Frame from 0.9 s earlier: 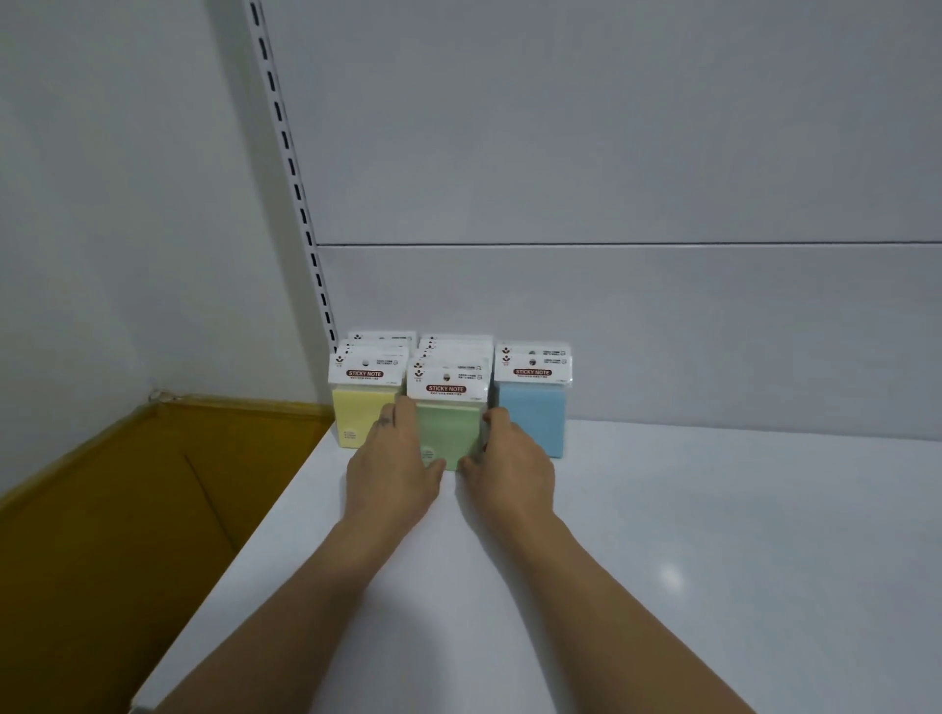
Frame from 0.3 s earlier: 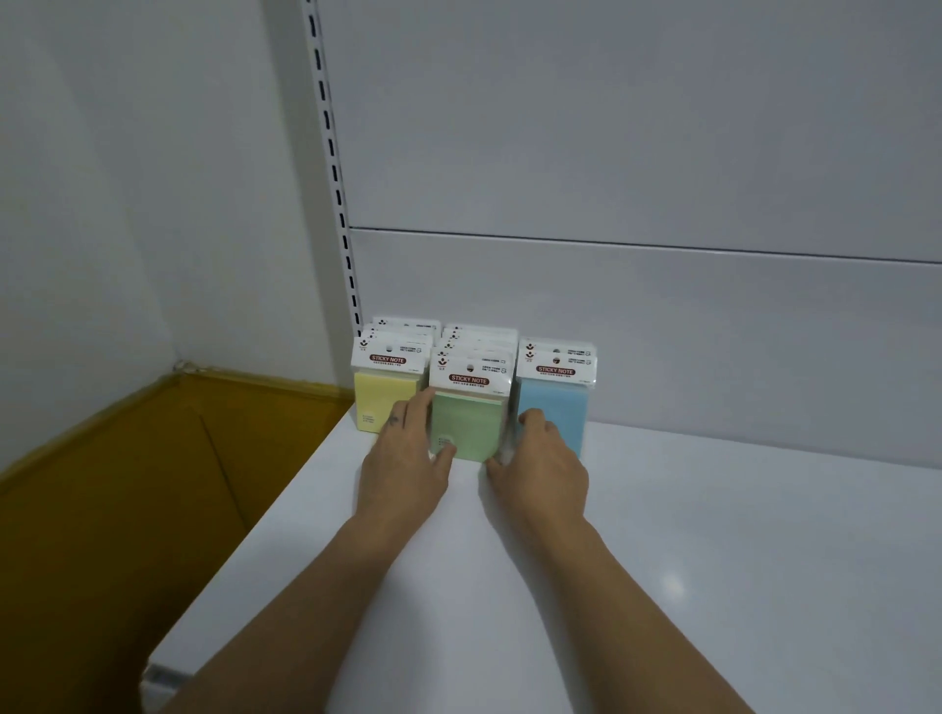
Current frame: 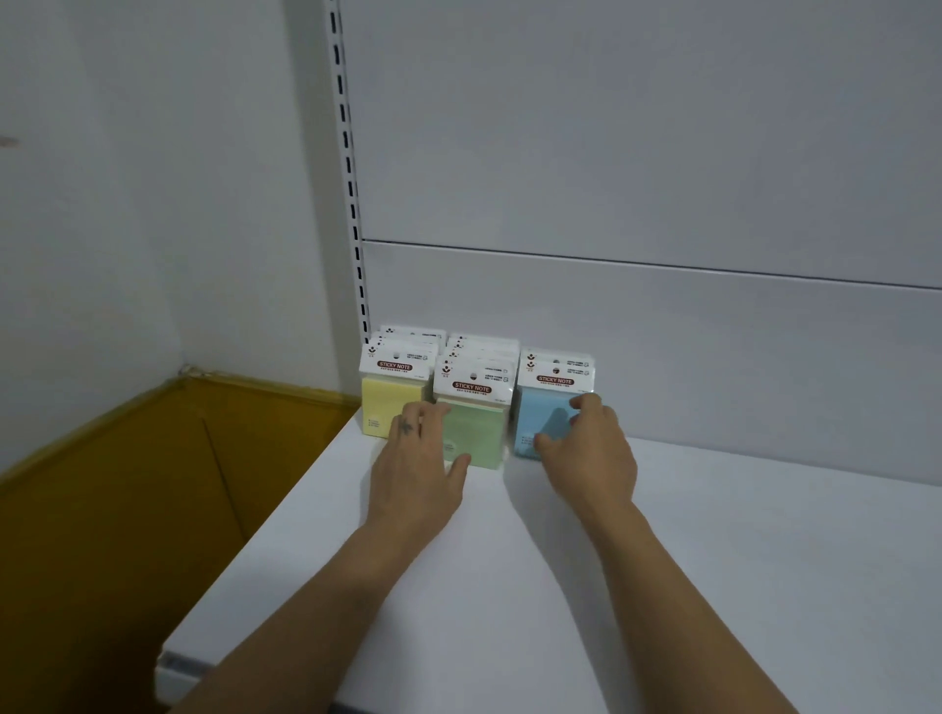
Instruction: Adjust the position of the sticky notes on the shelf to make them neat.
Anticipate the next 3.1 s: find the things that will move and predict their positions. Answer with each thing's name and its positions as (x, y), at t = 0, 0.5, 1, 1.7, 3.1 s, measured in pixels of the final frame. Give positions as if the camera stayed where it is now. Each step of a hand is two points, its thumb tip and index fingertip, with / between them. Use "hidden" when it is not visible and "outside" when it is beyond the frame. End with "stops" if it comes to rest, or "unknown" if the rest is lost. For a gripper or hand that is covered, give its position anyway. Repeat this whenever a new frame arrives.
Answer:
left hand: (467, 451)/(447, 405) (560, 471)/(557, 435) (561, 472)/(546, 426) (533, 473)/(534, 429) (440, 446)/(442, 396)
right hand: (540, 433)/(572, 399) (564, 449)/(587, 418) (563, 441)/(573, 405) (559, 453)/(572, 400) (472, 489)/(471, 438)

